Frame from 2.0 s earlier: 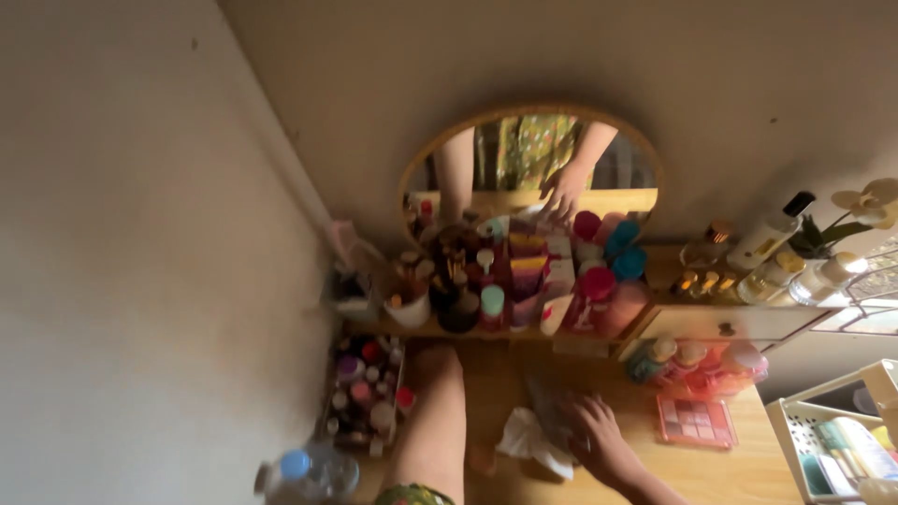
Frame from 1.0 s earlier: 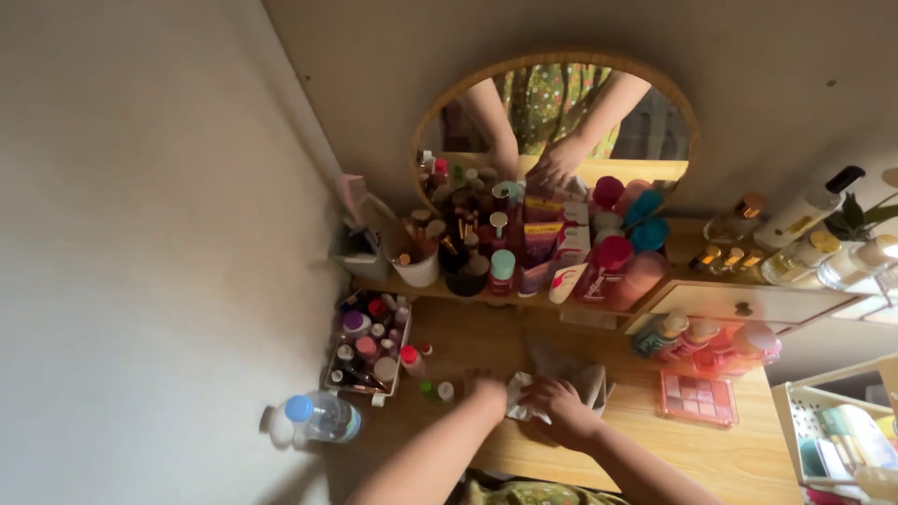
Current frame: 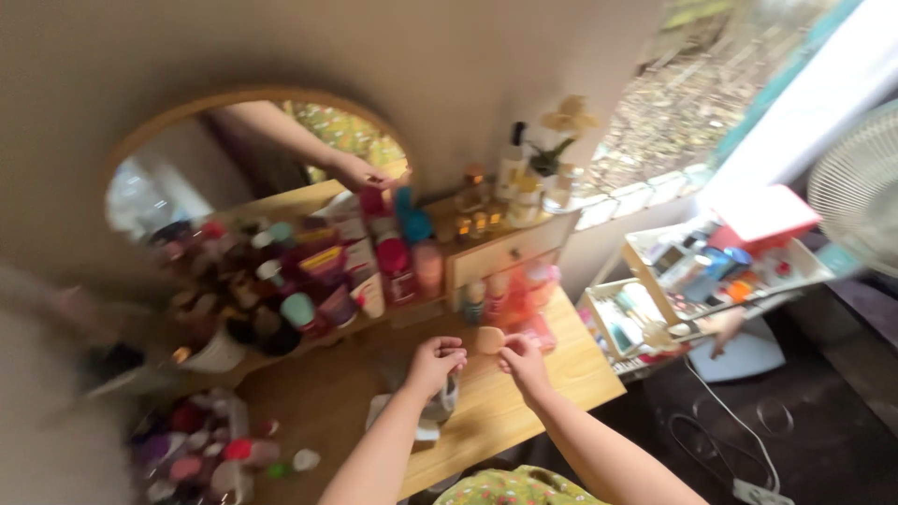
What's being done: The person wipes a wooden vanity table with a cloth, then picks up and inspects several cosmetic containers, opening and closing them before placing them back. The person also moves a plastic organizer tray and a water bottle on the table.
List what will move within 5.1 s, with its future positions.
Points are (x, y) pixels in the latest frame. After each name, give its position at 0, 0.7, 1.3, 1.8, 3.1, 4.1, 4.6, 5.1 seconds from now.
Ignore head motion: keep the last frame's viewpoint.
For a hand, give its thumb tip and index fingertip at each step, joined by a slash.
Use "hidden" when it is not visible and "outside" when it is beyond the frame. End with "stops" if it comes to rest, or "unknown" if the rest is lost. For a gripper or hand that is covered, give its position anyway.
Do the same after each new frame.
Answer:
white wipe tissue: (393, 421) (393, 421) (393, 421) (393, 421) (393, 421) (355, 428) (331, 354) (329, 371)
round peach makeup puff: (488, 339) (538, 344) (534, 318) (547, 311) hidden hidden hidden hidden
pink bottle with red cap: (250, 452) (250, 452) (250, 452) (250, 452) (221, 437) (444, 353) (402, 359) (364, 382)
left hand: (465, 352)/(460, 340) (513, 332)/(518, 336) (519, 314)/(521, 306) (513, 300)/(508, 282) (217, 444)/(208, 428) (383, 421)/(366, 360) (313, 371)/(324, 344) (327, 383)/(345, 379)
right hand: (497, 350)/(499, 342) (556, 346)/(555, 344) (545, 335)/(545, 329) (534, 307)/(531, 279) (245, 455)/(216, 429) (424, 352)/(426, 330) (396, 315)/(372, 334) (362, 332)/(335, 352)

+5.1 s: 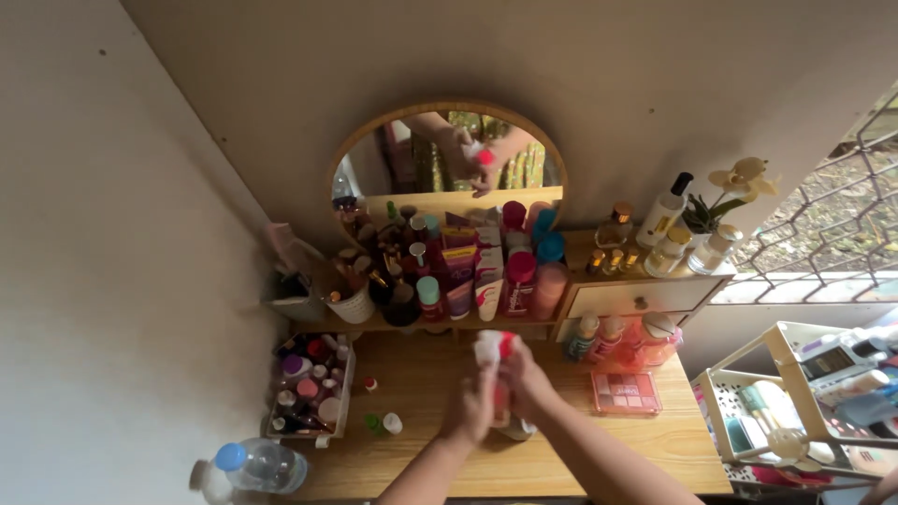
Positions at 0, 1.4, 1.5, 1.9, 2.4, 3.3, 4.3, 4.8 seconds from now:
gray cleaning cloth: (516, 425) (516, 425) (516, 425) (504, 399) stops
white wipe tissue: (487, 353) (459, 391) (454, 394) (399, 387) (384, 420) hidden hidden hidden
pink bottle with red cap: (504, 376) (549, 340) (546, 338) (553, 328) stops
small green bottle: (373, 422) (373, 422) (373, 422) hidden hidden (499, 359) (570, 355) (569, 348)
small white-capped container: (391, 422) (391, 422) (391, 422) hidden hidden (507, 379) (554, 378) (573, 377)
tiny red bottle: (369, 383) (369, 383) (369, 383) (369, 383) (369, 383) hidden (551, 361) (544, 363)
left hand: (486, 362)/(495, 366) (460, 372)/(474, 385) (455, 377)/(467, 385) (392, 375)/(392, 391) (382, 423)/(379, 410) (397, 384)/(399, 372) (565, 368)/(559, 373) (554, 368)/(556, 364)
right hand: (517, 331)/(486, 340) (551, 341)/(543, 323) (539, 339)/(538, 323) (501, 422)/(485, 413) (400, 440)/(380, 416) (485, 371)/(490, 380) (567, 367)/(573, 362) (574, 374)/(585, 365)

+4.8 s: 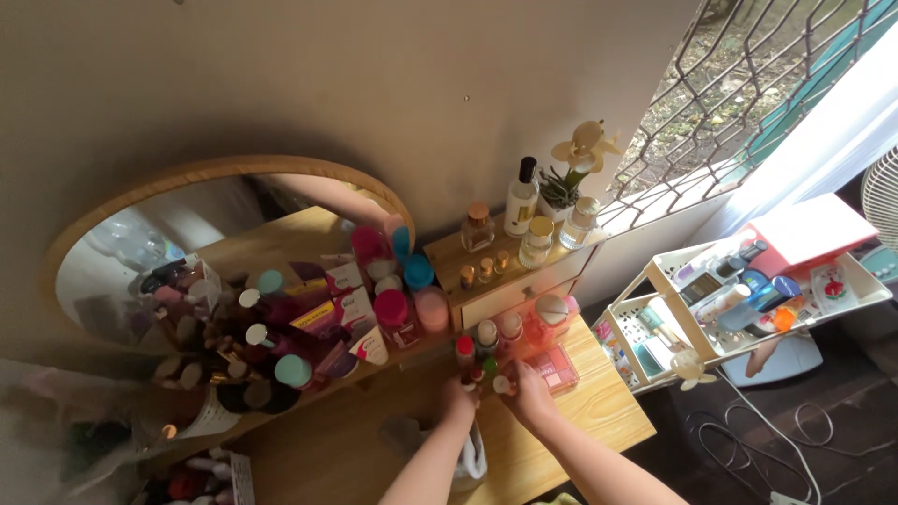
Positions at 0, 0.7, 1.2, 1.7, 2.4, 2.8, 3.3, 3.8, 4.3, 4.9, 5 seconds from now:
gray cleaning cloth: (438, 446) (440, 460) outside outside (448, 466) (470, 476) (448, 464) (470, 495) (465, 408) outside outside
white wipe tissue: hidden (357, 455) hidden hidden outside (413, 474) (394, 447) (481, 388) (526, 377) stops
tiny red bottle: (469, 382) (477, 363) stops
white organizer tray of cosmetics: (199, 480) (199, 480) outside outside (334, 474) (350, 460) (360, 440) (360, 440) (360, 440) (367, 453) (369, 450)
left hand: (480, 383)/(481, 378) (342, 457)/(344, 453) outside outside outside (403, 475)/(383, 457) (367, 453)/(355, 448) (481, 394)/(470, 376) (479, 423)/(473, 382) (278, 486)/(267, 485) (270, 494)/(259, 492)
right hand: (500, 390)/(507, 376) (461, 457)/(451, 453) (365, 475)/(354, 456) (351, 493)/(333, 480) (423, 488)/(411, 450) (461, 459)/(455, 444) (451, 441)/(442, 422) (467, 452)/(458, 435) (457, 420)/(449, 398) (377, 443)/(386, 440) (383, 443)/(386, 437)

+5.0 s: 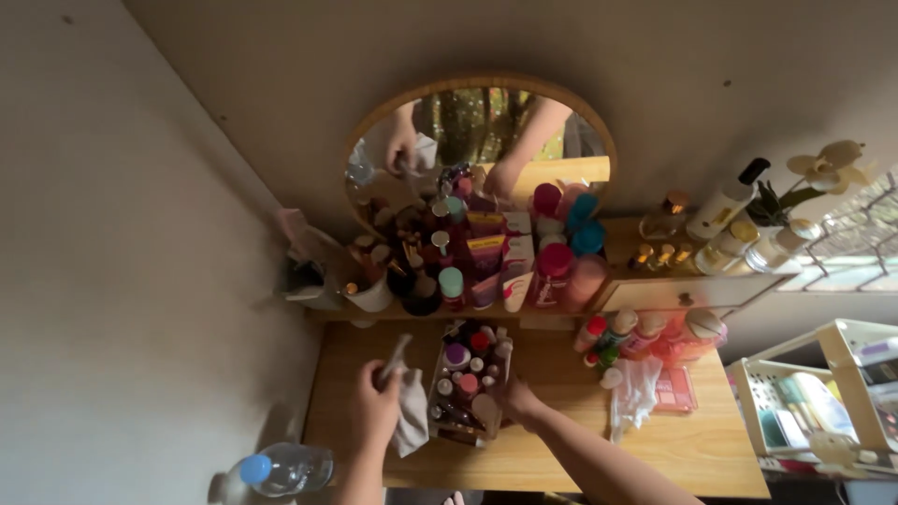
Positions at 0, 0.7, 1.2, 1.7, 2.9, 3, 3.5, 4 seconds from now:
gray cleaning cloth: (408, 404) (510, 344) (475, 362) (450, 362) (366, 349) (344, 360) (319, 360) (396, 457)
white organizer tray of cosmetics: (470, 380) (573, 427) (575, 418) (526, 386) (476, 364) stops
left hand: (398, 371)/(388, 366) (521, 363)/(524, 346) (490, 369)/(490, 352) (454, 363)/(453, 336) (391, 354)/(378, 328) (372, 357)/(345, 331) (343, 356)/(314, 358) (386, 413)/(366, 391)
right hand: (485, 379)/(489, 376) (604, 419)/(596, 409) (608, 416)/(593, 406) (558, 376)/(560, 380) (446, 379)/(440, 363) (440, 374)/(438, 361) (440, 356)/(445, 350) (287, 492)/(246, 417)

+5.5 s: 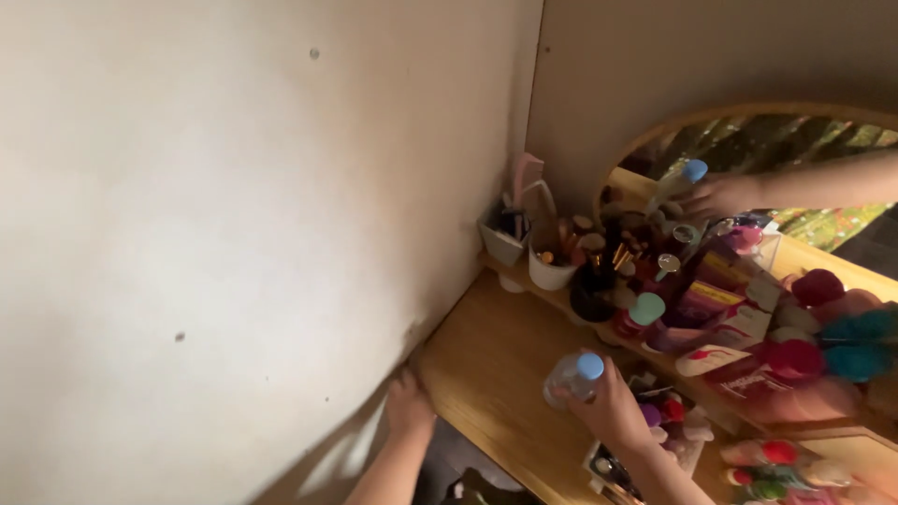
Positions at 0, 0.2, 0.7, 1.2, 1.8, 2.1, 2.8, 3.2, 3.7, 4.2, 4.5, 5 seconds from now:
gray cleaning cloth: (407, 368) (449, 376) (423, 453) (491, 406) (442, 422) (465, 427) (545, 400) (539, 394) (533, 392) outside (566, 450) (503, 491)
white organizer tray of cosmetics: (652, 438) (652, 438) (652, 438) (652, 438) (652, 438) (652, 438) (634, 498) (625, 487) (620, 479) outside outside (591, 465)
clear water bottle with blue cap: (574, 379) (573, 384) (584, 384) (575, 391) (434, 339) stops
left hand: (417, 391)/(414, 369) (462, 413)/(457, 392) (421, 453)/(411, 441) (492, 415)/(494, 394) (430, 424)/(450, 406) (469, 415)/(491, 393) (549, 404)/(562, 393) (544, 403)/(549, 384) (546, 396)/(542, 381) outside (615, 464)/(603, 469) (500, 490)/(520, 497)
right hand: (556, 391)/(583, 354) (558, 400)/(585, 371) (568, 402)/(598, 374) (559, 403)/(590, 382) (413, 352)/(447, 308) (480, 365)/(508, 330) outside outside outside outside outside outside

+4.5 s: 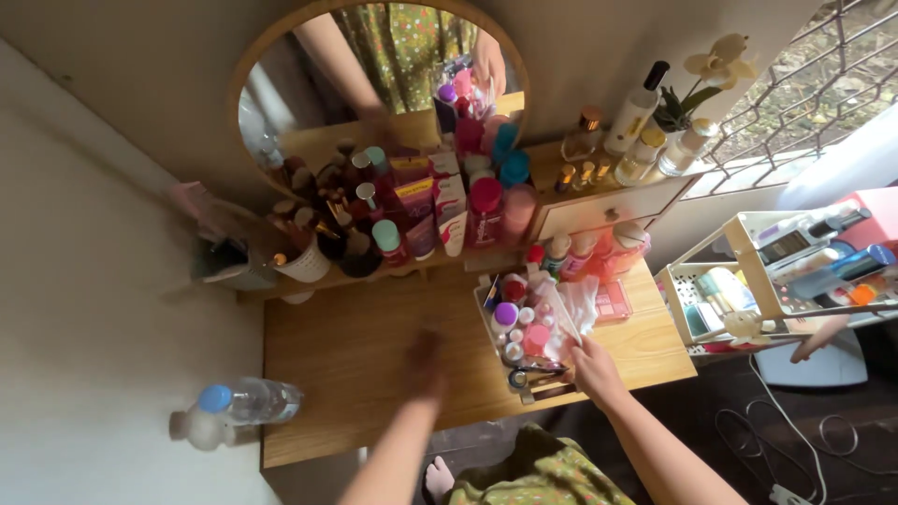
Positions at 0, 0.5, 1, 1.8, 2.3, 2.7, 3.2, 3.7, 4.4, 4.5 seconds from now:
gray cleaning cloth: (425, 353) (417, 425) (430, 444) (563, 406) (630, 392) (548, 365) (477, 314) stops
white wipe tissue: (578, 306) (578, 306) (578, 306) (578, 306) (578, 306) (578, 306) (531, 326) (322, 374) (371, 382) (364, 382)
white organizer tray of cosmetics: (530, 334) (446, 343) (388, 340) (360, 332) (360, 332) (360, 332) (360, 332) (360, 332) (377, 326) (375, 326)
left hand: (450, 331)/(451, 339) (409, 431)/(425, 418) (411, 444)/(427, 430) (558, 404)/(573, 384) (642, 409)/(656, 398) (555, 353)/(561, 345) (529, 333)/(512, 320) (311, 366)/(321, 376) (358, 345)/(367, 346) (353, 345)/(360, 346)
right hand: (566, 351)/(558, 338) (487, 357)/(479, 359) (430, 338)/(430, 348) (642, 366)/(627, 345) (673, 364)/(667, 340) (598, 346)/(591, 335) (552, 331)/(548, 329) (417, 375)/(410, 364) (477, 311)/(478, 323) (491, 308)/(479, 307)

